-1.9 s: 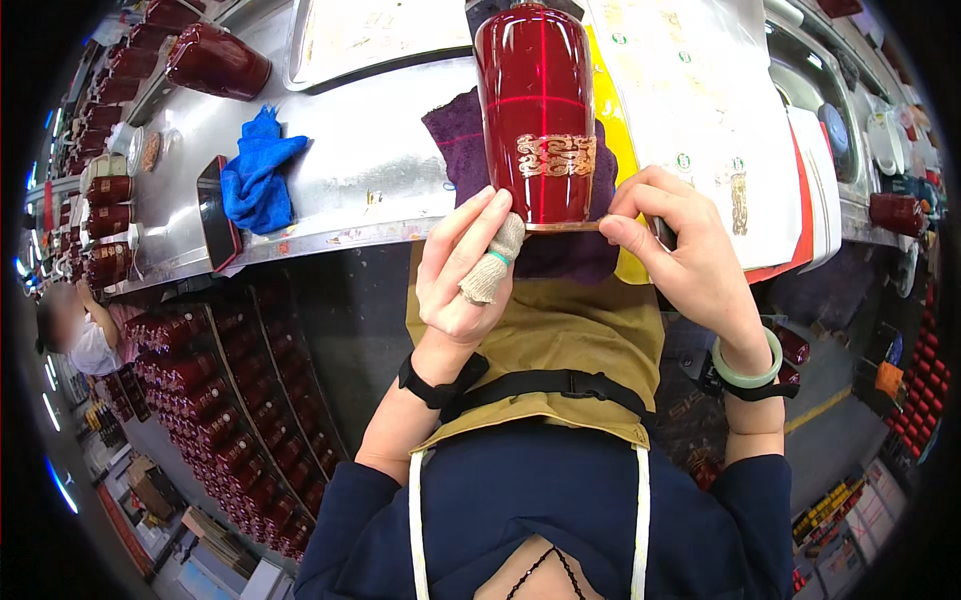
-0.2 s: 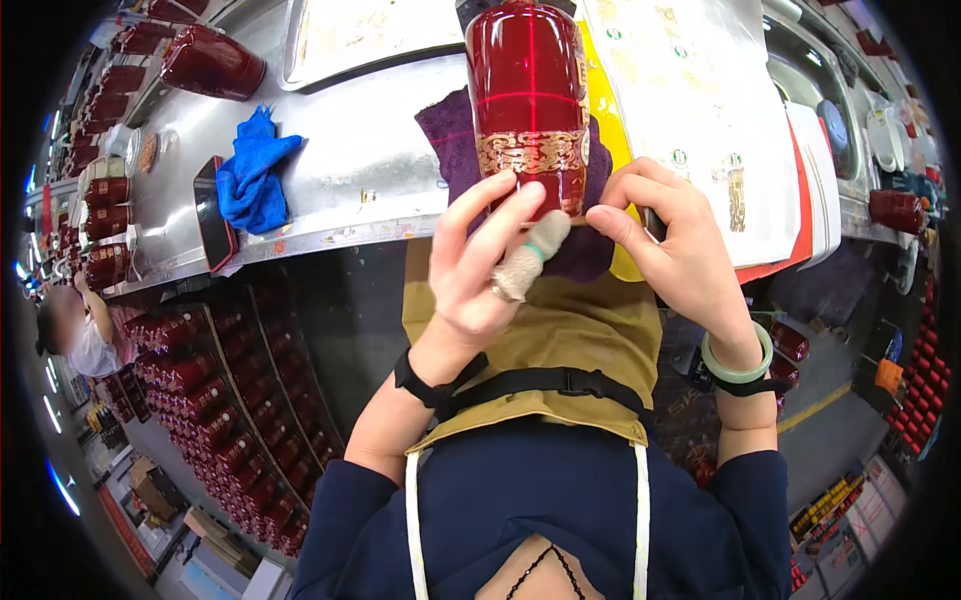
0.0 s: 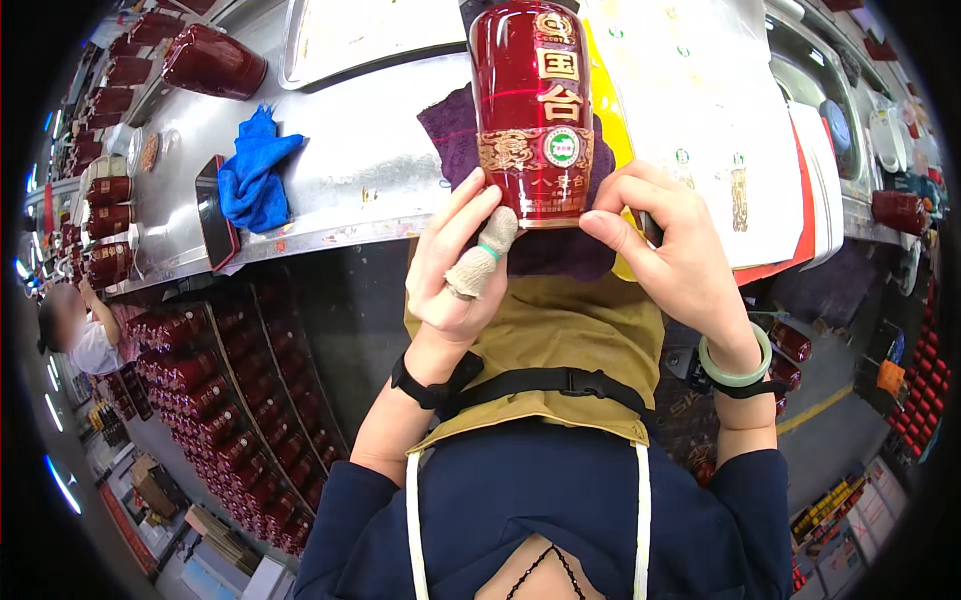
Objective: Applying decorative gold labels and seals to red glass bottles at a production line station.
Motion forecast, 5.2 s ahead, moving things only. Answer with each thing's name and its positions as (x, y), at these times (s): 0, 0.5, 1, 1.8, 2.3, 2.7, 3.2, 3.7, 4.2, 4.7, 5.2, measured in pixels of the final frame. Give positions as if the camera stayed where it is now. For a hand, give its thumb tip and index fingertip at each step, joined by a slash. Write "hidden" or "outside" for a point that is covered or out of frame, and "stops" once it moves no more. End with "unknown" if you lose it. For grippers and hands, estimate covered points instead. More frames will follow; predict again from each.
dark flat scraper card: (649, 226) (653, 223) (653, 227) (651, 226) (647, 225) (649, 223) (646, 224) (639, 224) (651, 222) (622, 219) (624, 214)
left hand: (506, 213)/(491, 190) (521, 225)/(511, 197) (510, 223)/(514, 211) (510, 219)/(504, 214) (531, 219)/(535, 204) (503, 220)/(497, 205) (536, 226)/(531, 204) (506, 220)/(507, 206) (525, 215)/(526, 208) (503, 216)/(501, 199) (519, 229)/(535, 210)
right hand: (585, 221)/(606, 221) (590, 216)/(615, 216) (589, 221)/(616, 221) (594, 219)/(615, 221) (586, 217)/(609, 217) (585, 215)/(610, 218) (586, 216)/(609, 217) (578, 216)/(601, 215) (592, 212)/(611, 212) (556, 206)/(587, 208) (591, 202)/(594, 195)

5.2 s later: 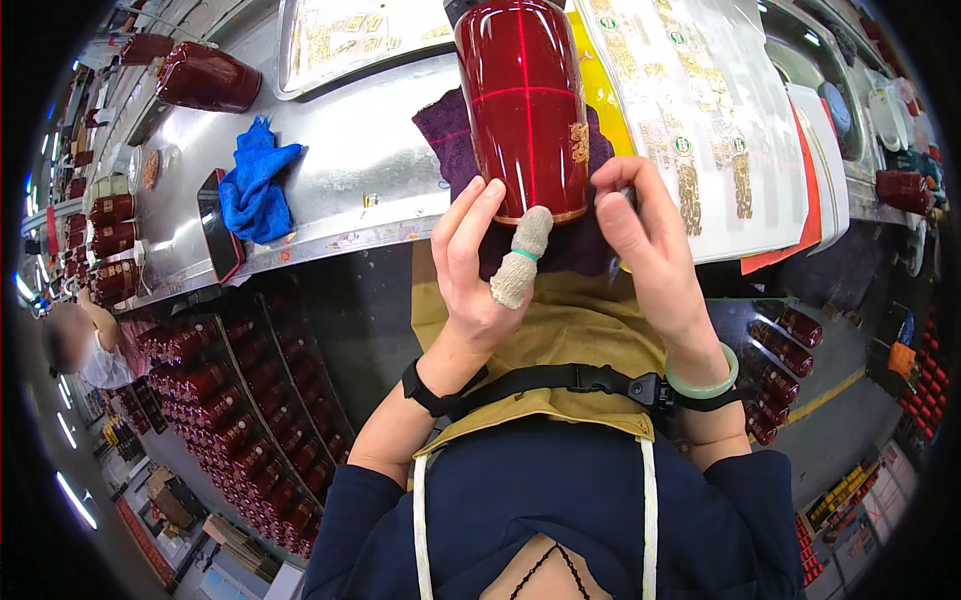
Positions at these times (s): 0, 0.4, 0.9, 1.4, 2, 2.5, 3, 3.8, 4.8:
dark flat scraper card: (626, 207) (627, 203) (585, 242) (589, 241) (583, 244) (603, 240) (609, 232) (615, 221) (633, 201)
left hand: (521, 227)/(536, 207) (555, 225)/(533, 181) (506, 210)/(483, 154) (518, 206)/(558, 154) (524, 203)/(556, 174) (496, 217)/(483, 168) (529, 212)/(494, 155) (506, 211)/(508, 201) (436, 38)/(428, 37)
right hand: (592, 197)/(594, 189) (643, 171)/(636, 150) (587, 208)/(587, 198) (592, 205)/(591, 196) (587, 203)/(586, 193) (611, 205)/(612, 196) (617, 199)/(619, 191) (619, 187)/(623, 182) (649, 174)/(637, 173)

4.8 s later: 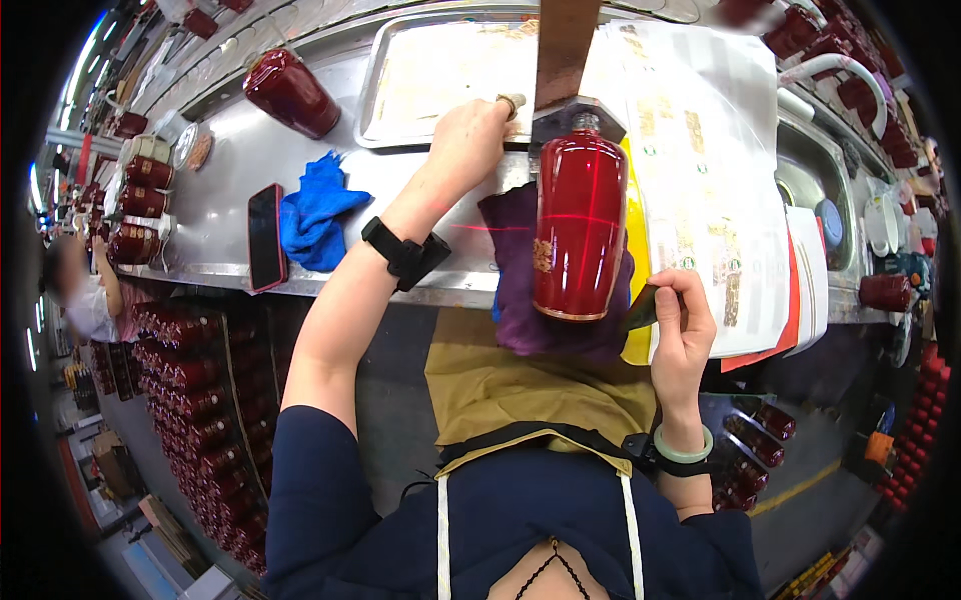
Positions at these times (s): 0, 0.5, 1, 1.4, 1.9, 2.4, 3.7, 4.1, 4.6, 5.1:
dark flat scraper card: (643, 306) (654, 314) (645, 219) (649, 209) (652, 238) (654, 227) (650, 222) (654, 221) (650, 235) (611, 281)
square gold character decal: hidden (499, 125) (592, 217) (589, 211) (591, 205) stops
left hand: (504, 128)/(498, 124) (474, 110)/(497, 79) (580, 192)/(604, 130) (589, 217)/(559, 167) (569, 201)/(548, 158) (564, 197)/(546, 159) (561, 195)/(549, 159) (571, 200)/(554, 164) (573, 201)/(554, 163) (576, 207)/(557, 164)
right hand: (659, 286)/(649, 284) (679, 289)/(656, 288) (593, 209)/(621, 161) (596, 199)/(617, 154) (608, 199)/(624, 161) (599, 209)/(622, 162) (599, 202)/(618, 159) (600, 204)/(622, 159) (664, 213)/(663, 172) (611, 261)/(611, 235)

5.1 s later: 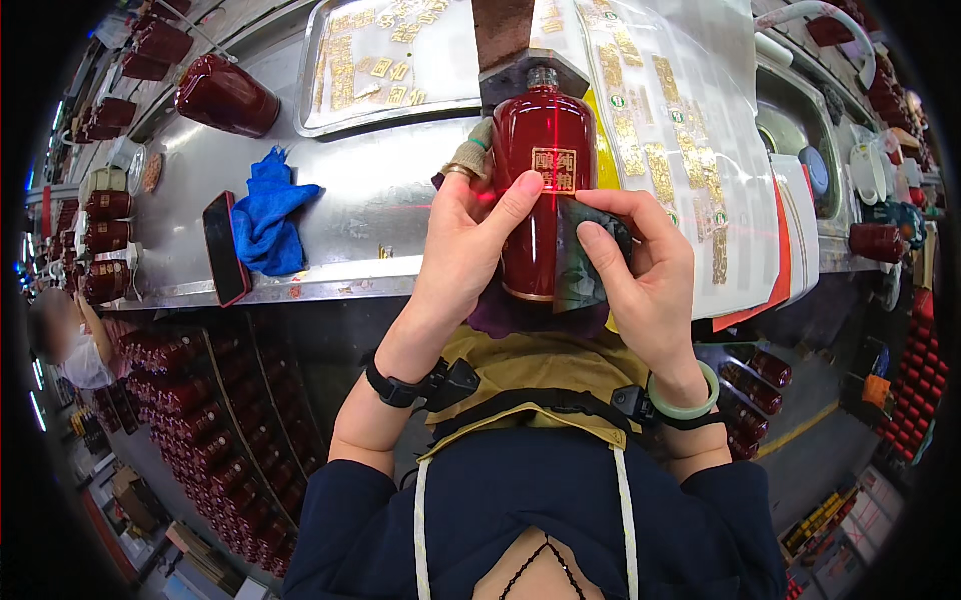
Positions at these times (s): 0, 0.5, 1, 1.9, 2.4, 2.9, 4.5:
red glass bottle with gold lettering: (542, 192) (541, 190) (545, 191) (544, 189) (548, 187) (545, 184) (547, 222)
dark flat scraper card: (586, 252) (586, 252) (630, 220) (622, 177) (631, 166) hidden (646, 130)
left hand: (538, 175)/(514, 127) (538, 170)/(509, 121) (524, 156)/(505, 114) (534, 161)/(501, 113) (568, 183)/(514, 118) (576, 307)/(475, 167) (513, 161)/(511, 143)
right hand: (584, 230)/(581, 201) (581, 229)/(584, 201) (616, 157)/(600, 144) (566, 168)/(585, 159) (636, 148)/(618, 102) (540, 238)/(524, 213) (599, 147)/(633, 103)

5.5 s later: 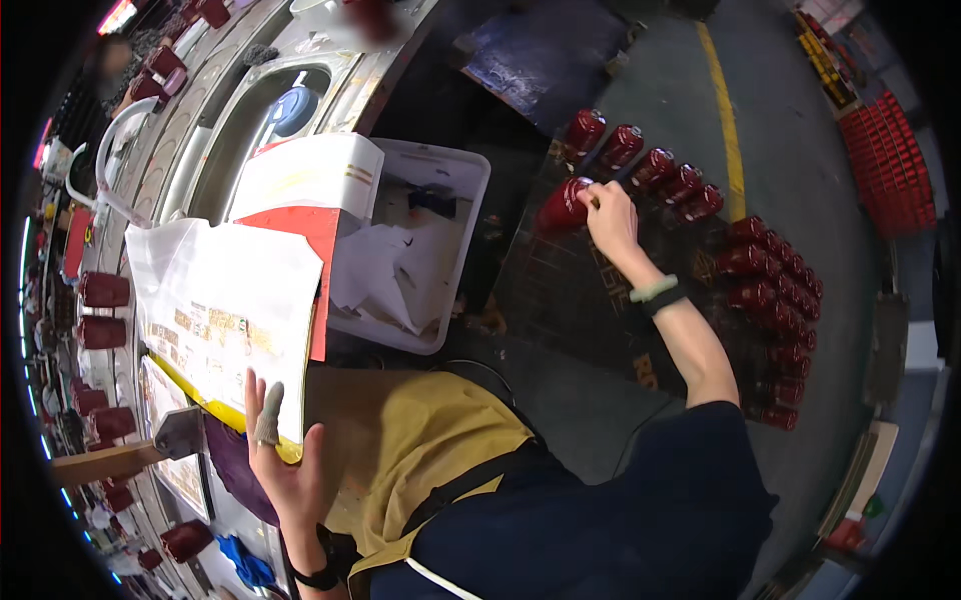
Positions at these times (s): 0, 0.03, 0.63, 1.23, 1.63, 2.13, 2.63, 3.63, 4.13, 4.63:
red glass bottle with gold lettering: (565, 207) (563, 196) (546, 148) hidden hidden hidden hidden hidden hidden hidden
dark flat scraper card: hidden hidden hidden hidden outside (212, 28) hidden hidden hidden (90, 215)
plain red glass bottle: (369, 18) (369, 18) (369, 18) (381, 5) outside (167, 119) (86, 192) (114, 325) (109, 296) (109, 296)
plain red glass bottle: hidden hidden (84, 415) (84, 415) (84, 415) (84, 415) (84, 415) (84, 415) (67, 340) hidden
left hand: (311, 431)/(272, 384) (310, 436)/(273, 393) (310, 463)/(283, 437) (286, 476)/(264, 460) (261, 473)/(247, 460) (259, 503)/(243, 496) (257, 529)/(240, 524) (240, 525)/(228, 518) (234, 522)/(223, 515) (223, 513)/(202, 510)
right hand: (576, 198)/(580, 197) (581, 186)/(585, 186) (495, 51)/(502, 44) outside outside (162, 24)/(166, 32) (74, 128)/(87, 124) (120, 301)/(124, 297) (97, 205)/(100, 184) (58, 217)/(65, 222)

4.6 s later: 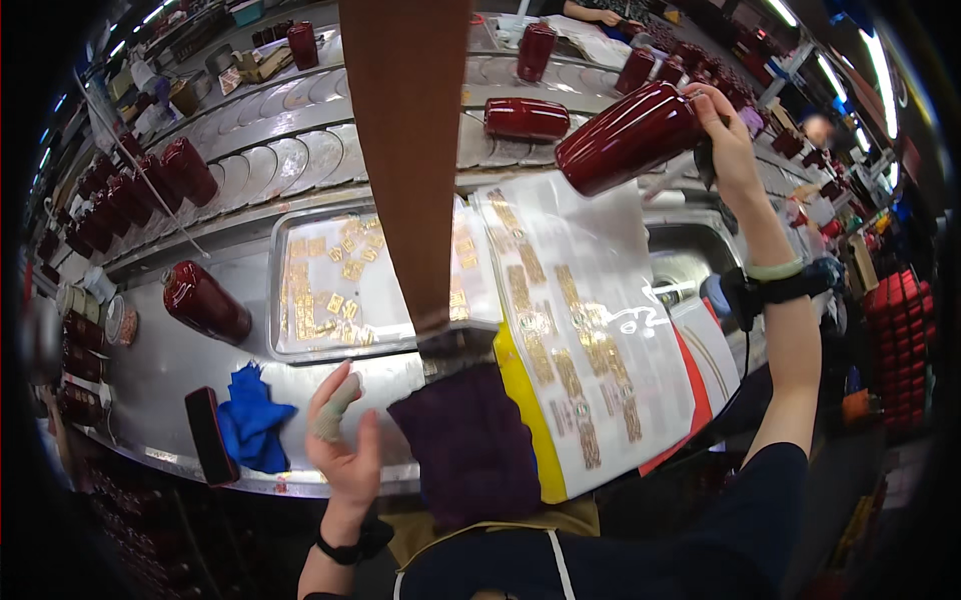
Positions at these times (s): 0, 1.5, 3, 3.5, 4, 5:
plain red glass bottle: (631, 138) (492, 449) (475, 409) (480, 415) (476, 417) (476, 408)
left hand: (369, 412)/(353, 380) (483, 449)/(438, 390) (508, 454)/(441, 401) (529, 455)/(441, 389) (510, 473)/(441, 410) (479, 467)/(437, 416)
right hand: (698, 93)/(678, 93) (497, 415)/(475, 379) (701, 338)/(702, 342) (751, 295)/(746, 300) (667, 258)/(667, 254) (726, 355)/(728, 356)

